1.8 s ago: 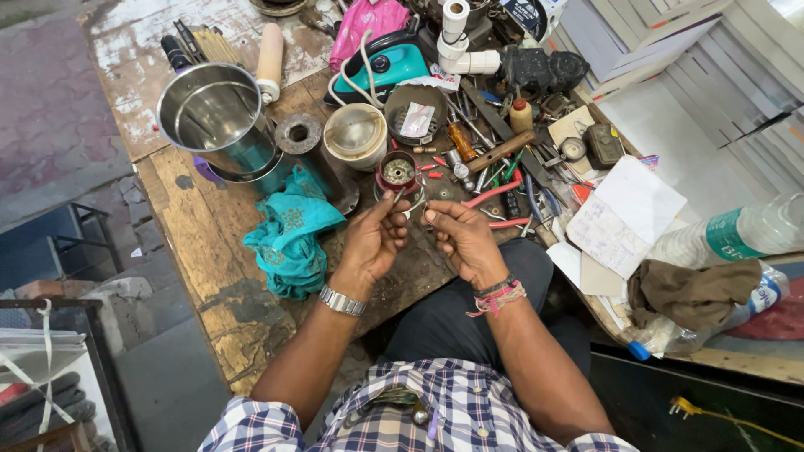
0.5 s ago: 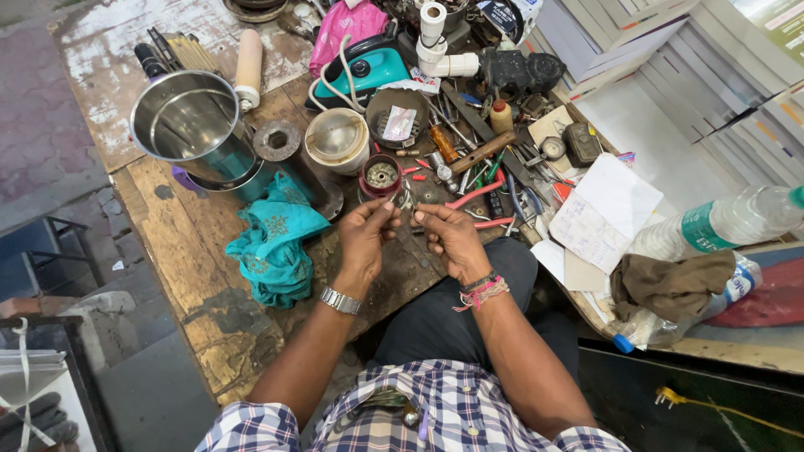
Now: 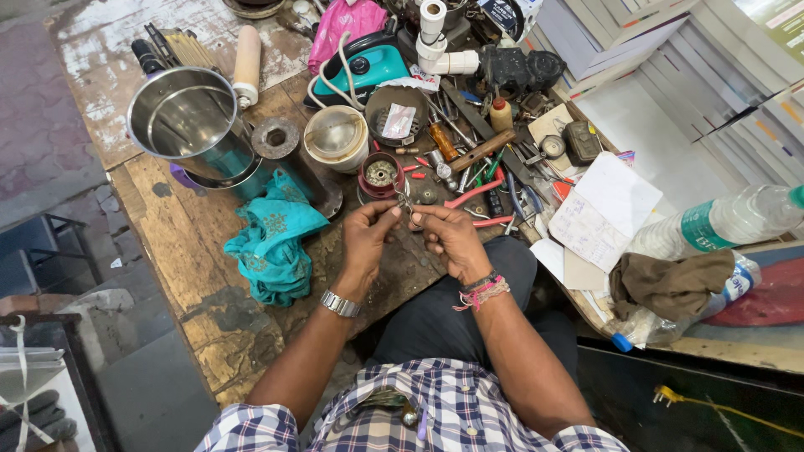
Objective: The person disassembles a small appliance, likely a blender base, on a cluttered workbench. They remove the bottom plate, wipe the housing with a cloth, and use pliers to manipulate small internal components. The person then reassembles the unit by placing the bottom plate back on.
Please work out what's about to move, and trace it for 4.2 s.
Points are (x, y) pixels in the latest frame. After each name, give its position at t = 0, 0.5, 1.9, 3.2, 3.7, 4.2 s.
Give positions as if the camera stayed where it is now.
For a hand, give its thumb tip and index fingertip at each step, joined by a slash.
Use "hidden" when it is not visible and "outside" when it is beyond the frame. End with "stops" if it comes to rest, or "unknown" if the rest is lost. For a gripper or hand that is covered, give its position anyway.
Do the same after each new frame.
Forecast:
small metal mixer blade assembly: (404, 203) (401, 203) (385, 209) (406, 211) stops
left hand: (398, 210)/(398, 205) (389, 212)/(392, 210) (379, 216)/(384, 212) (399, 215)/(399, 215) stops
right hand: (419, 218)/(411, 211) (429, 211)/(418, 202) (445, 201)/(435, 193) (417, 216)/(411, 200) (414, 220)/(411, 201) (421, 211)/(414, 198)

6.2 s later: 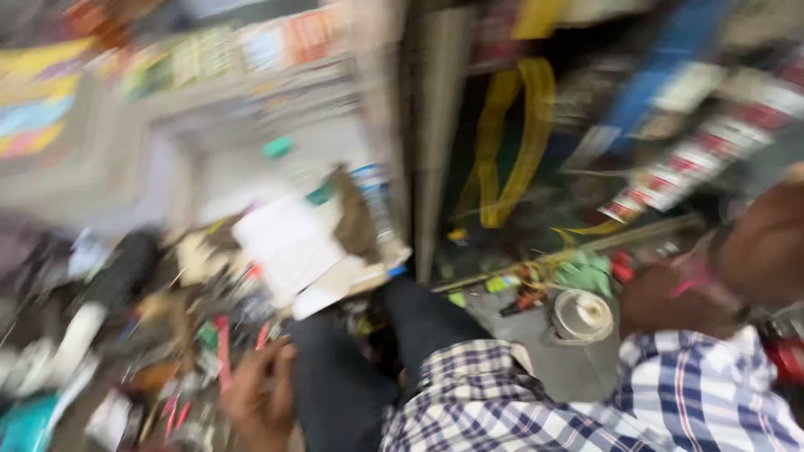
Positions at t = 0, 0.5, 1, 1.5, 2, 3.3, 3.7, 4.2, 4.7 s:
left hand: (287, 345)/(281, 338) (368, 111)/(346, 78) (357, 107)/(326, 55) (291, 134)/(272, 103) (321, 179)/(311, 147) (217, 451)/outside outside outside outside

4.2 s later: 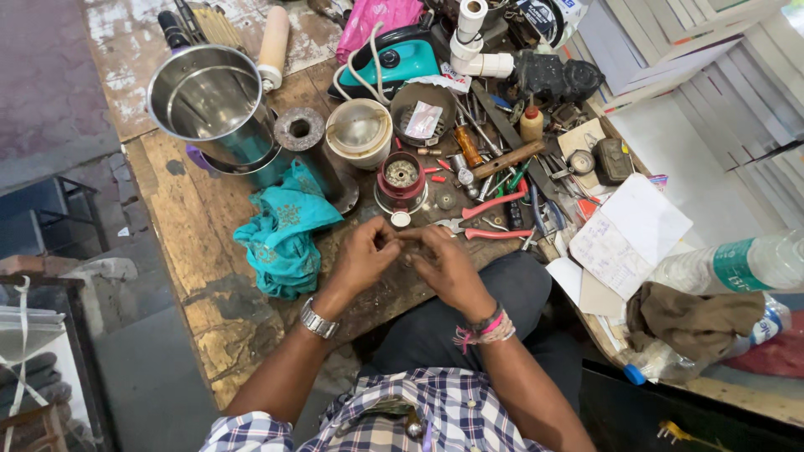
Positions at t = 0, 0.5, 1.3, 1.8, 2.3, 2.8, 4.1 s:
small metal mixer blade assembly: hidden hidden hidden hidden (395, 244) (395, 244) (381, 252)
small clear plastic bag: hidden hidden hidden (391, 262) (396, 285) (395, 284) (423, 277)
left hand: (399, 244)/(391, 245) (407, 243)/(396, 239) (410, 249)/(399, 246) (364, 249)/(373, 248) (377, 291)/(374, 295) (373, 290)/(365, 282) (383, 255)/(376, 252)
right hand: (412, 257)/(409, 234) (414, 256)/(412, 247) (410, 260)/(409, 253) (402, 266)/(394, 247) (413, 279)/(406, 275) (435, 270)/(434, 270) (445, 240)/(447, 231)

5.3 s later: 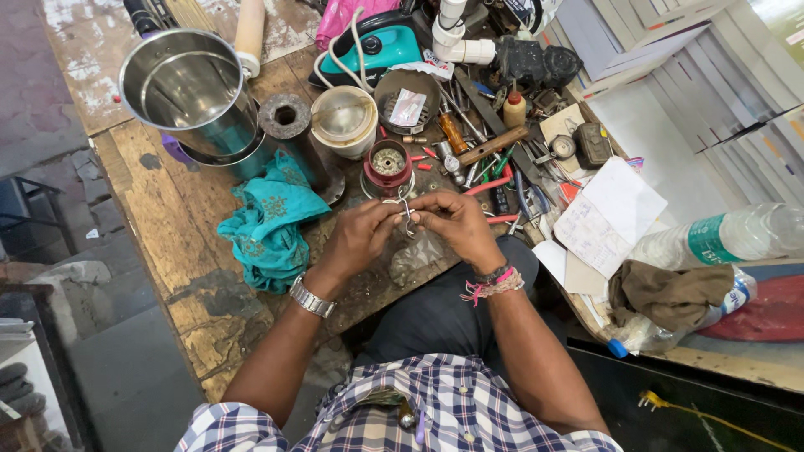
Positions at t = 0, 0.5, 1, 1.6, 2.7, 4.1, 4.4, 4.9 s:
small metal mixer blade assembly: (406, 211) (410, 212) (413, 207) (413, 210) (410, 209) (357, 194) (354, 188) (375, 174)
red-handled pliers: (486, 203) (486, 203) (486, 203) (486, 203) (486, 203) (468, 212) (473, 202) (473, 230)
left hand: (398, 219)/(402, 208) (402, 216)/(403, 210) (406, 214)/(406, 206) (407, 215)/(407, 207) (403, 213)/(402, 209) (357, 199)/(359, 204) (354, 194)/(356, 195) (364, 174)/(374, 190)
right hand: (416, 217)/(410, 207) (421, 212)/(418, 197) (424, 208)/(418, 199) (427, 208)/(420, 201) (418, 213)/(413, 203) (472, 222)/(472, 218) (469, 213)/(472, 204) (459, 234)/(462, 223)

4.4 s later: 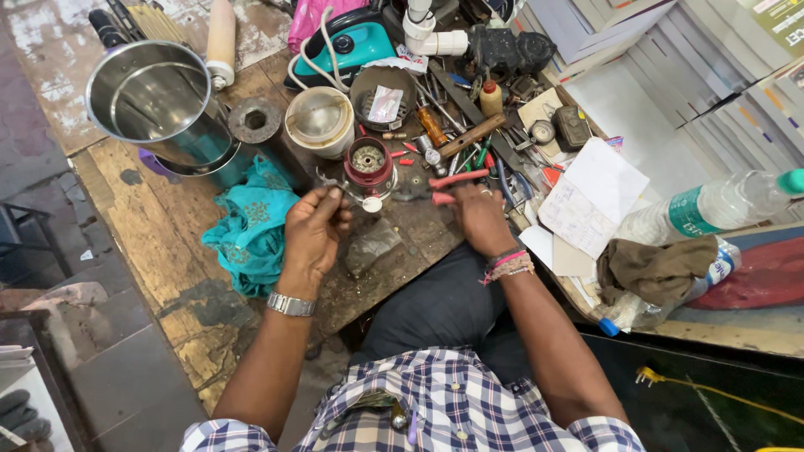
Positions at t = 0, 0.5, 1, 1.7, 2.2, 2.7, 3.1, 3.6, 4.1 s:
small metal mixer blade assembly: (334, 187) (354, 171) (376, 177) (381, 169) hidden hidden hidden hidden hidden
red-handled pliers: (442, 190) (441, 206) (405, 237) (412, 222) (406, 213) (415, 221) (424, 217) (439, 225) (434, 212)
teal patterned cloth: (250, 229) (250, 229) (250, 229) (269, 233) (360, 195) (367, 200) (368, 221) (371, 211) (372, 202)
left hand: (335, 193)/(337, 193) (343, 172)/(355, 187) (365, 181)/(366, 187) (269, 254)/(276, 216) (342, 173)/(358, 168) (350, 171)/(365, 167) (388, 179)/(401, 182) (365, 157)/(385, 160) (354, 151)/(375, 143)
right hand: (453, 204)/(456, 195) (443, 225)/(445, 214) (396, 253)/(391, 243) (411, 253)/(402, 230) (438, 233)/(410, 207) (453, 250)/(452, 223) (463, 227)/(441, 206) (486, 240)/(463, 185) (486, 218)/(456, 166)

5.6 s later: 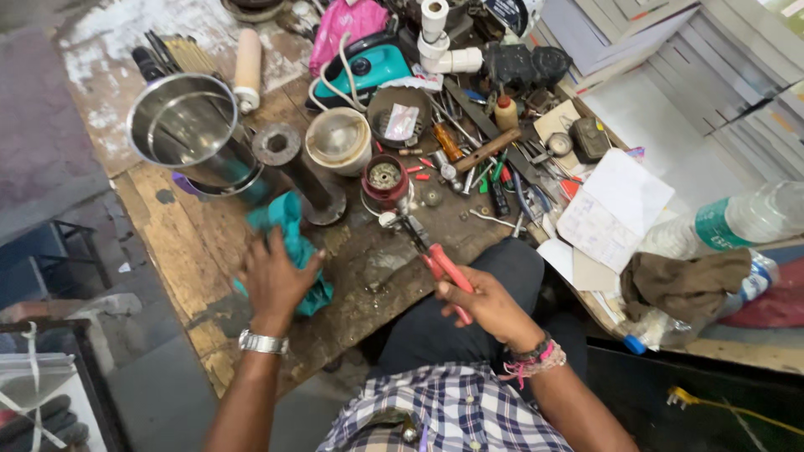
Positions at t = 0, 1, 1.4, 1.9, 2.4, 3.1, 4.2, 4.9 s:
small metal mixer blade assembly: (397, 218) (342, 224) (364, 227) (363, 221) (352, 217) (362, 214) (379, 219) (379, 224)
red-handled pliers: (436, 261) (349, 304) stops
left hand: (317, 250)/(277, 229) (338, 236)/(344, 219) (369, 234)/(371, 223) (360, 225)/(367, 215) (347, 226)/(348, 216) (361, 227)/(357, 210) (378, 229)/(378, 215) (378, 230)/(382, 219)
right hand: (442, 286)/(436, 282) (371, 307)/(371, 297) (428, 257)/(424, 239) (403, 271)/(398, 256) (415, 252)/(415, 243) (390, 259)/(391, 252) (463, 226)/(464, 217) (459, 214)/(460, 205)

